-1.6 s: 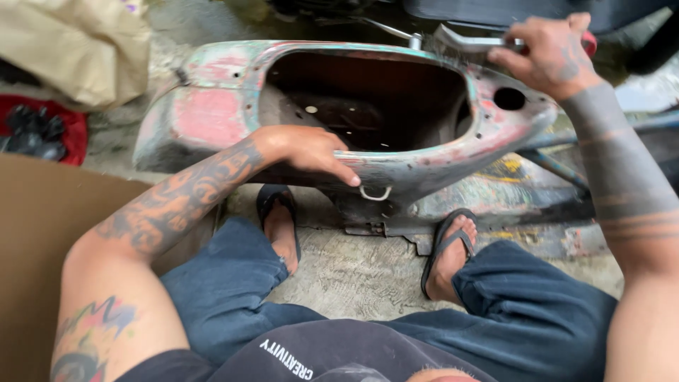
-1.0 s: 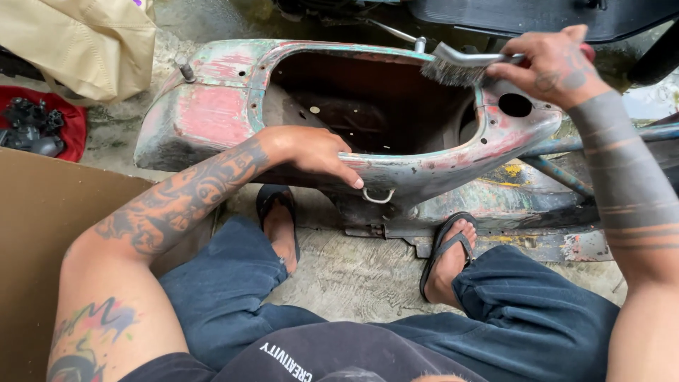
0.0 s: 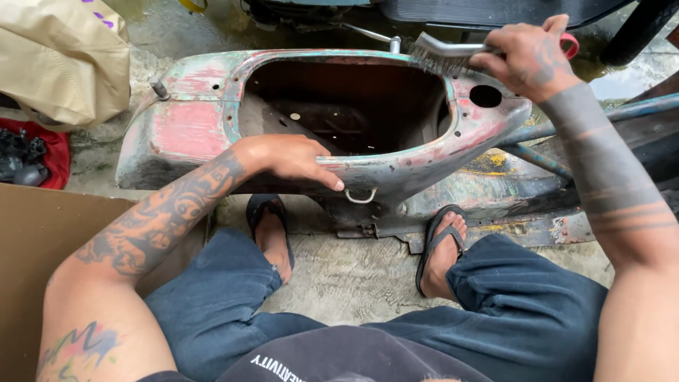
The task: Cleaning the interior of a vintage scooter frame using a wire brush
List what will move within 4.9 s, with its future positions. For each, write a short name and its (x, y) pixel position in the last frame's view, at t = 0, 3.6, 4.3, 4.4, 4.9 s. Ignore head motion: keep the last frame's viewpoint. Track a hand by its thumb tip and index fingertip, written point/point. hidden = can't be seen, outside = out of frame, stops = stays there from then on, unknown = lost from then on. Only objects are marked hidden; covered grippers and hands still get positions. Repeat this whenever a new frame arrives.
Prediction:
wire brush with red handle: (486, 50) hidden (541, 175) (527, 180) (476, 188)
left hand: (341, 187)/(324, 179) (346, 181)/(325, 158) (335, 178)/(310, 163) stops

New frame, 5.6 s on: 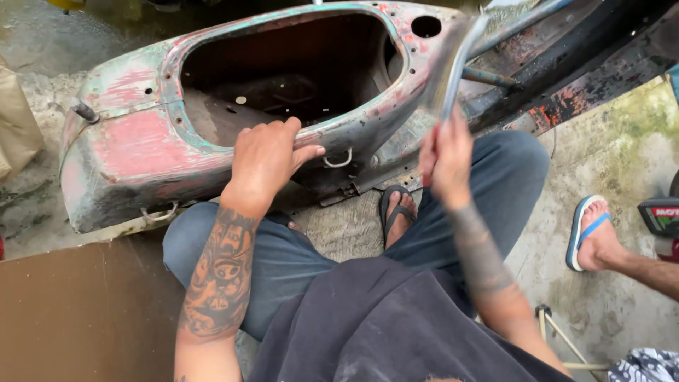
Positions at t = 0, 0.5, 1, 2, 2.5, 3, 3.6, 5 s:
wire brush with red handle: (447, 106) (430, 126) (415, 145) (425, 110) (446, 78) (442, 82) (410, 153) (429, 118)
right hand: (444, 123)/(444, 103) (425, 140)/(429, 116) (413, 153)/(420, 129) (420, 126)/(421, 101) (438, 104)/(438, 82) (428, 106)/(430, 84) (408, 165)/(412, 142) (421, 139)/(427, 120)

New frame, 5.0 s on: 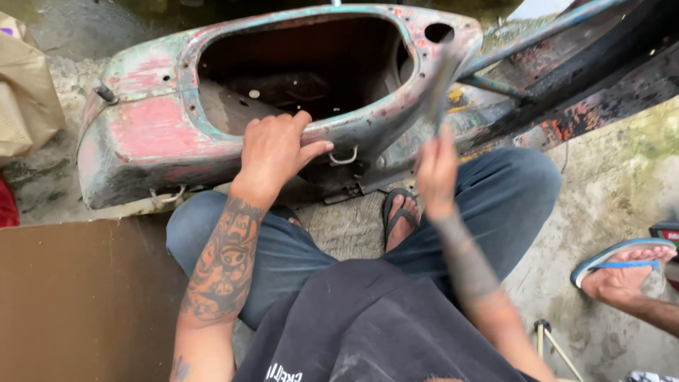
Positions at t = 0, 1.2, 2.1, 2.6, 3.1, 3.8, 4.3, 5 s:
wire brush with red handle: (438, 122) outside outside outside outside outside outside outside
right hand: (428, 142)/(436, 124) outside outside outside/(461, 2) unknown

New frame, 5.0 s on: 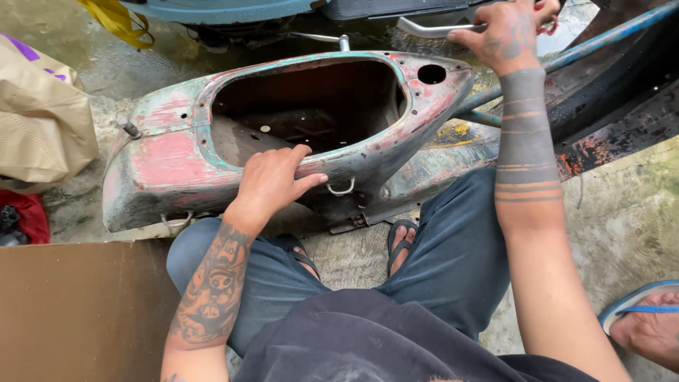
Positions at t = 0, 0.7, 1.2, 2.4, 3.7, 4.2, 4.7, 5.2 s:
wire brush with red handle: (473, 29) (436, 36) (444, 37) (486, 23) (392, 43) (409, 34) (404, 37) (410, 39)
right hand: (445, 33)/(479, 36) (415, 39)/(444, 41) (420, 40)/(447, 38) (476, 4)/(483, 15) (403, 50)/(389, 25) (412, 50)/(394, 26) (409, 48)/(396, 22) (413, 50)/(400, 22)

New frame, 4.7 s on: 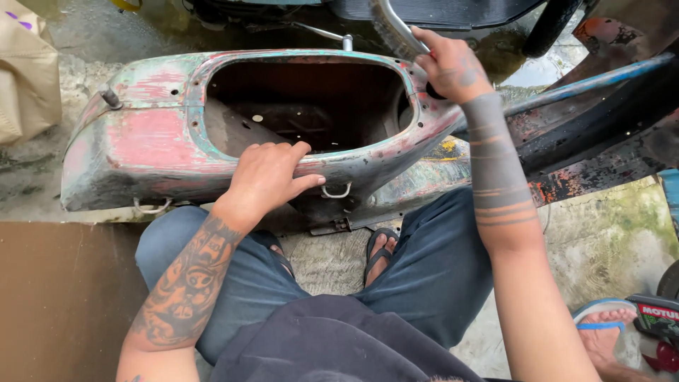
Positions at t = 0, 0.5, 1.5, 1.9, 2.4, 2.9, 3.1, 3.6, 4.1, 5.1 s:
wire brush with red handle: (419, 47) (425, 50) (420, 45) (427, 48) (408, 38) (419, 43) (444, 61) (441, 58) (435, 54) (429, 51)
right hand: (423, 58)/(413, 30) (427, 61)/(418, 31) (420, 57)/(412, 28) (428, 60)/(420, 32) (417, 53)/(411, 27) (425, 58)/(418, 30) (445, 73)/(432, 44) (440, 68)/(431, 41) (434, 66)/(426, 36) (430, 62)/(420, 32)

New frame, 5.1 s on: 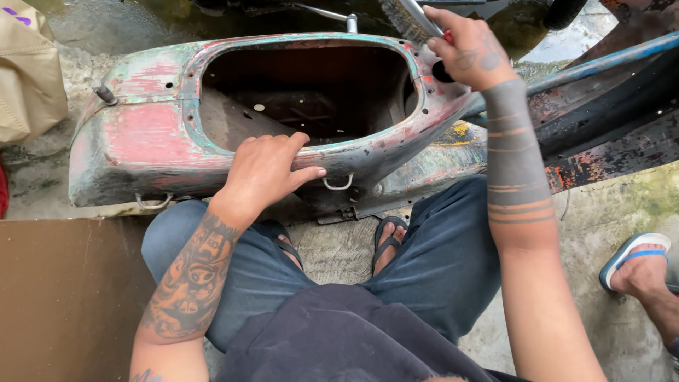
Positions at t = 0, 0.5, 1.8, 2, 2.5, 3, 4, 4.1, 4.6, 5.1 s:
wire brush with red handle: (436, 32) (452, 37) (432, 29) (424, 28) (416, 38) (508, 42) (457, 24) (446, 33) (450, 41) (446, 54)
right hand: (436, 43)/(426, 11) (447, 49)/(435, 21) (430, 41)/(419, 7) (423, 42)/(411, 8) (422, 42)/(409, 12) (515, 45)/(503, 35) (428, 36)/(454, 30) (424, 38)/(450, 32) (425, 46)/(455, 40) (417, 58)/(448, 56)

